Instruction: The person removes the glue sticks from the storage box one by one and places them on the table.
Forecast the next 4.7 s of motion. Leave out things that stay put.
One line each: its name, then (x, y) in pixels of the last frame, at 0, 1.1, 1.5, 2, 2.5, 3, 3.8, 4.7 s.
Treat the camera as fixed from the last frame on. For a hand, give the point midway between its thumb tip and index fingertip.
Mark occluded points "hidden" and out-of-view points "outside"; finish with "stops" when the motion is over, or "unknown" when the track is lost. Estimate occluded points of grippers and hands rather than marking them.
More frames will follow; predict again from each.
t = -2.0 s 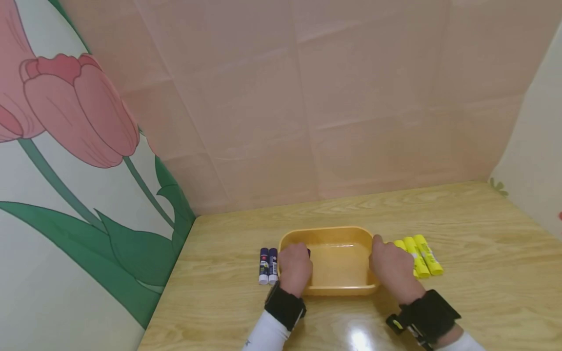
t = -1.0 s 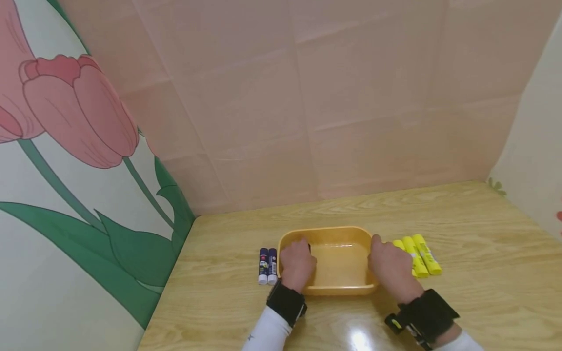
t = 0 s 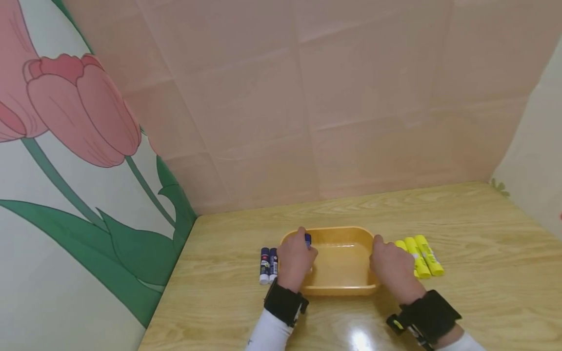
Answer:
dark blue glue stick: (308, 250) (300, 247) (297, 249) (295, 250) (294, 250) (289, 252) (285, 253) (272, 253)
left hand: (323, 239) (317, 236) (314, 238) (311, 238) (309, 238) (306, 240) (302, 241) (289, 241)

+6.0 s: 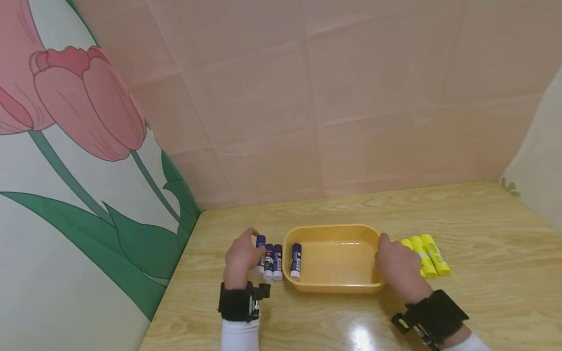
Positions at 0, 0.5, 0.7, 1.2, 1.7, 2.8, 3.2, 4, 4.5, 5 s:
left hand: (276, 241) (274, 244) (273, 245) (272, 248) (271, 251) (273, 254) (271, 253) (286, 235) (312, 248) unknown

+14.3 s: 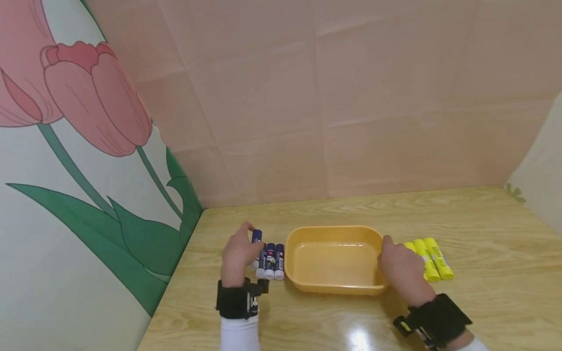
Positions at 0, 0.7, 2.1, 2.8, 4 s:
dark blue glue stick: (256, 248) (251, 251) (247, 260) (249, 260) hidden
left hand: (274, 237) (268, 240) (263, 249) (264, 250) unknown

